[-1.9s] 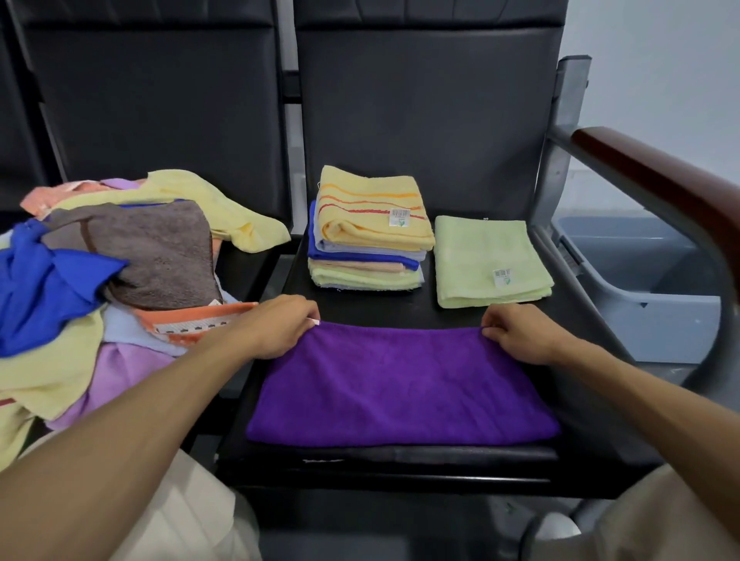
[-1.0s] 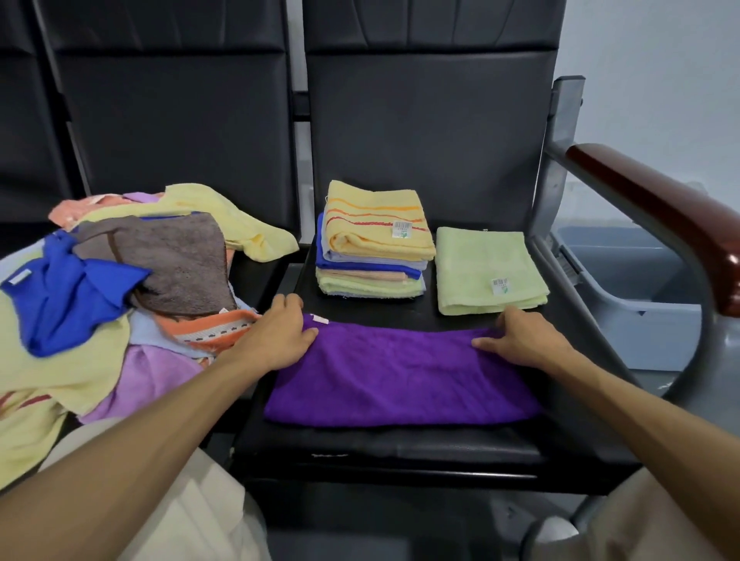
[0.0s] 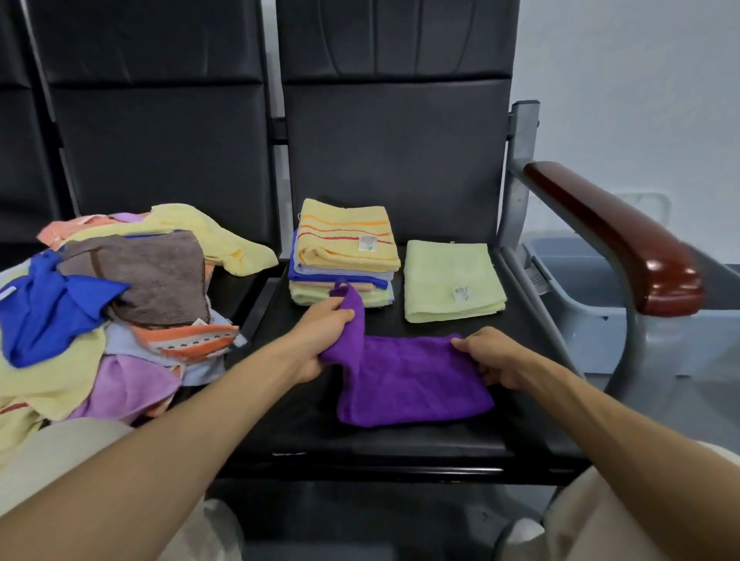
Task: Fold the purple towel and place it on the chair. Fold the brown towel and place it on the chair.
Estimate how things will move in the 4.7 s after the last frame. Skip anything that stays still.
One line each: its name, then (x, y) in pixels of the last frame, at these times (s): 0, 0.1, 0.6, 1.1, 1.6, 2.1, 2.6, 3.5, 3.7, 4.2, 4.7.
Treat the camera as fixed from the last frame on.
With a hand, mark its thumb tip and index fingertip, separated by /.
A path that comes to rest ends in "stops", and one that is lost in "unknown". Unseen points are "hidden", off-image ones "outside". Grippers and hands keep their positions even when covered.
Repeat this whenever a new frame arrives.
purple towel: (399, 377) (411, 380) (423, 383) (425, 343) (442, 316) (453, 285) (448, 281) (476, 275) stops
brown towel: (148, 275) (148, 275) (148, 275) (148, 275) (148, 275) (148, 275) (148, 275) (148, 275) (194, 273) (183, 258) (229, 244)
left hand: (352, 312)/(357, 302) (387, 322)/(400, 317) (395, 342)/(415, 343) (395, 324)/(406, 338) (412, 282)/(402, 262) (427, 255)/(432, 241) (432, 286)/(424, 252) (119, 311)/(140, 284) (144, 315)/(156, 303) (146, 297)/(161, 285) (118, 205)/(133, 205)
right hand: (452, 341)/(455, 353) (456, 339)/(454, 348) (438, 327)/(443, 347) (413, 276)/(411, 282) (477, 281)/(464, 277) (481, 251)/(480, 247) (478, 258)/(480, 241) (173, 318)/(192, 310) (185, 303)/(188, 305) (151, 301)/(162, 303) (161, 194)/(161, 203)

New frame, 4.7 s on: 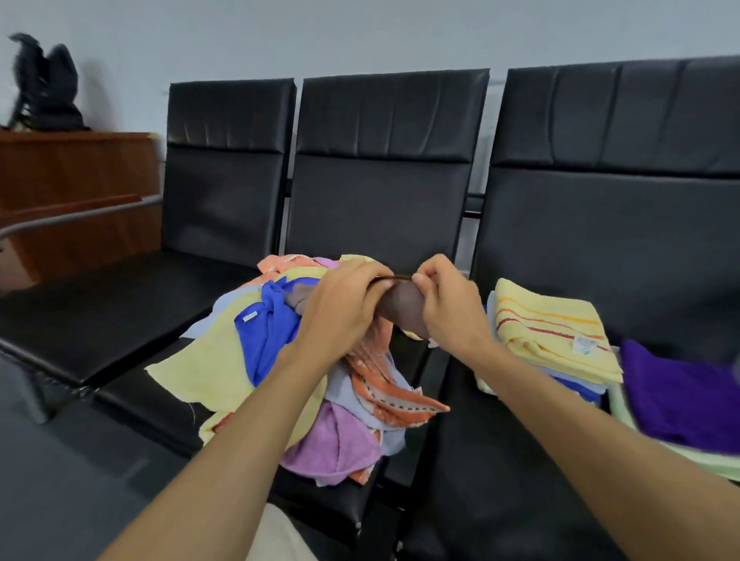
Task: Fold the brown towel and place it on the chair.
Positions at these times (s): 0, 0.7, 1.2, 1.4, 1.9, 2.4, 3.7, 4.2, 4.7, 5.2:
brown towel: (399, 304) (612, 415) (627, 384) (611, 399) (590, 532) (567, 530) (566, 512) (570, 511) (638, 556) (614, 526)
left hand: (386, 278)/(391, 278) (641, 391)/(635, 373) (590, 289)/(589, 291) (567, 345)/(576, 347) (528, 472)/(526, 476) (500, 456)/(504, 455) (492, 456)/(442, 418) (509, 451)/(499, 445) (706, 513)/(708, 515) (593, 464)/(609, 462)
right hand: (420, 274)/(418, 282) outside/(725, 281) outside outside outside (662, 508)/(656, 503) (675, 516)/(708, 507) (698, 534)/(714, 549) (723, 533)/(735, 557) (679, 522)/(699, 526)

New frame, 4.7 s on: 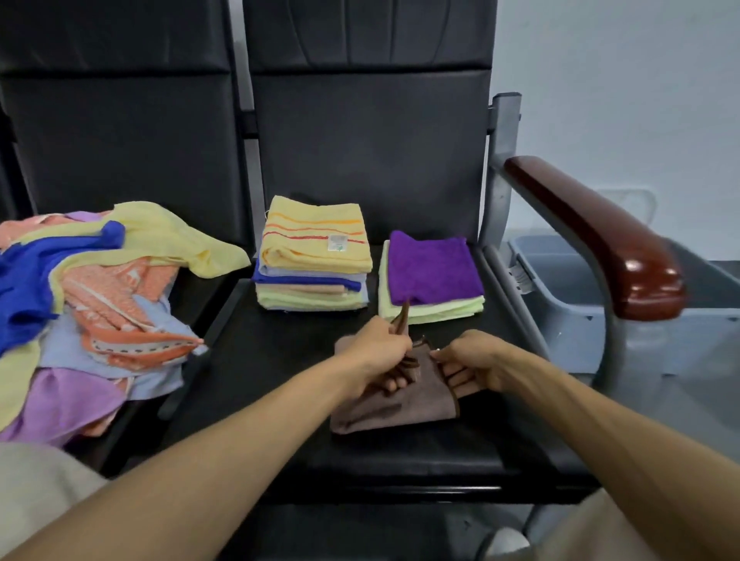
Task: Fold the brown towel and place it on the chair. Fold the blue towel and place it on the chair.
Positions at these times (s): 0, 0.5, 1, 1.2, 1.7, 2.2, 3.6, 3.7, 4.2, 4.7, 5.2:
brown towel: (395, 397) (379, 381) (398, 312) (416, 290) (429, 272) (412, 265) (430, 264) stops
blue towel: (29, 283) (29, 283) (29, 283) (29, 283) (29, 283) (29, 283) outside (100, 209) (265, 275) (343, 295) (352, 247)
left hand: (406, 347)/(407, 348) (329, 339)/(343, 333) (372, 324)/(375, 325) (393, 287)/(377, 274) (406, 261)/(405, 249) (367, 294)/(371, 276) outside outside (128, 198)/(170, 186) (196, 220)/(189, 222) (167, 184)/(174, 189)
right hand: (432, 357)/(433, 371) (398, 361)/(418, 358) (408, 274)/(406, 276) (439, 285)/(440, 269) (450, 264)/(461, 250) (423, 269)/(427, 241) (19, 203)/(41, 208) (17, 140)/(34, 156) outside (497, 76)/(482, 79) (526, 166)/(512, 178)

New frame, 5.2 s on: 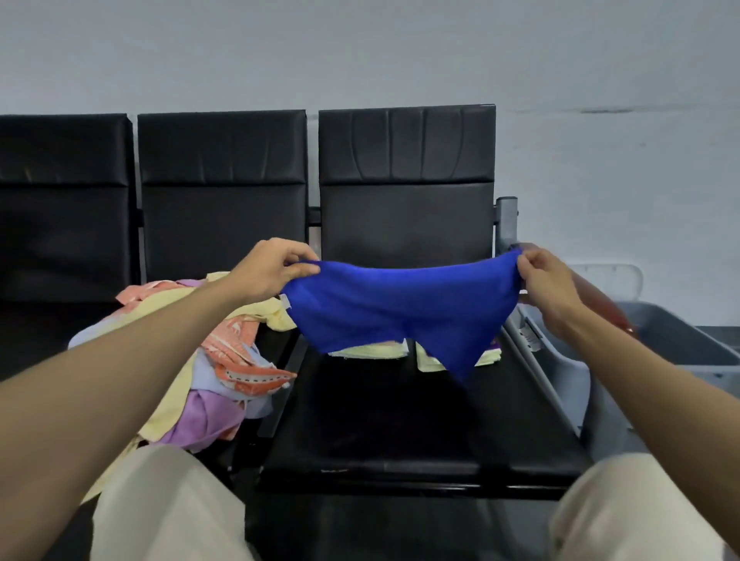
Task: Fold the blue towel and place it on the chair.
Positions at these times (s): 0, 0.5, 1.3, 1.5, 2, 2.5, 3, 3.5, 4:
blue towel: (407, 307) (404, 427) (402, 430) (400, 430) (393, 418) (396, 410) (418, 409) (444, 425) (441, 410)
left hand: (317, 270)/(320, 272) (322, 395)/(331, 400) (324, 395)/(320, 383) (322, 394)/(316, 384) (313, 385)/(309, 373) (313, 389)/(305, 385) (369, 354)/(367, 354) (475, 370)/(468, 376) (392, 382)/(398, 379)
right hand: (522, 260)/(514, 267) (493, 375)/(492, 385) (443, 390)/(439, 376) (446, 395)/(449, 385) (456, 388)/(469, 381) (463, 388)/(475, 388) (477, 396)/(478, 395) (484, 389)/(472, 394) (463, 380)/(473, 387)

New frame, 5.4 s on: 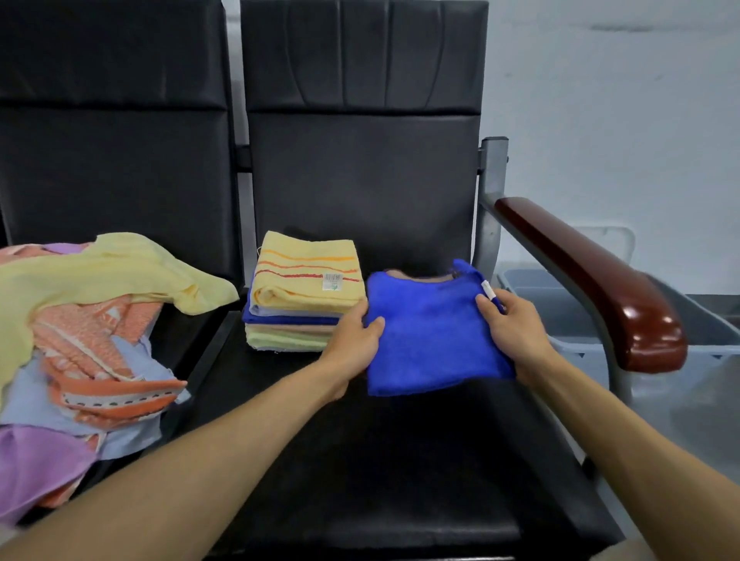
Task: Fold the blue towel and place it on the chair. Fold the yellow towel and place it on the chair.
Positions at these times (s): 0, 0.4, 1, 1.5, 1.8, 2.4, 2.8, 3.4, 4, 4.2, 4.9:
blue towel: (434, 333) (434, 307) (422, 313) (473, 309) stops
plain yellow towel: (81, 275) (81, 275) (81, 275) (81, 275) outside outside outside (66, 404) (13, 358) (53, 278) (302, 273)
left hand: (381, 313)/(384, 303) (395, 274)/(390, 262) (382, 326)/(390, 296) (130, 347)/(153, 334) (27, 366)/(10, 346) outside (22, 318)/(37, 334) (10, 346)/(10, 332) outside outside outside
right hand: (477, 294)/(470, 308) (472, 269)/(470, 275) (451, 296)/(457, 268) (191, 324)/(191, 299) (100, 360)/(103, 341) (45, 303)/(46, 327) (99, 318)/(86, 317) (142, 308)/(175, 315) (156, 213)/(131, 231) (199, 113)/(169, 109) (516, 28)/(508, 58)

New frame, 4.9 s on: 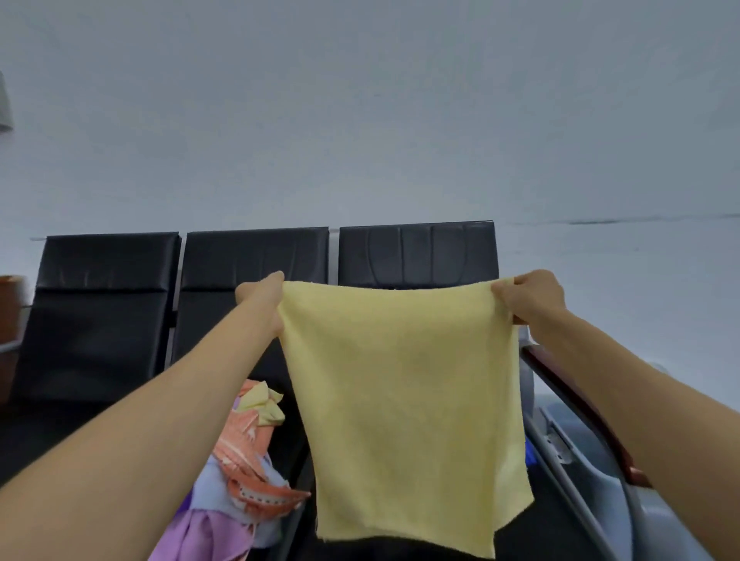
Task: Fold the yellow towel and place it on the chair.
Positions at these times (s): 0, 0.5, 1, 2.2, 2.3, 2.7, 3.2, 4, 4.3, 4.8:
plain yellow towel: (405, 405) (400, 398) (410, 437) (418, 464) (417, 471) (417, 508) (418, 523) (418, 536) (426, 540) (473, 553)
left hand: (283, 277)/(269, 284) (289, 294)/(284, 286) (290, 315)/(293, 307) (314, 339)/(319, 339) (321, 365)/(326, 364) (330, 460)/(333, 460) (332, 543)/(334, 548) (333, 522)/(324, 517) (358, 467)/(354, 480) (473, 496)/(478, 499)
right hand: (503, 290)/(502, 301) (501, 297)/(501, 287) (525, 309)/(515, 300) (516, 335)/(506, 333) (509, 357)/(505, 357) (493, 439)/(495, 444) (530, 543)/(520, 533) (505, 533)/(508, 528) (494, 519)/(505, 533) (514, 519)/(506, 537)

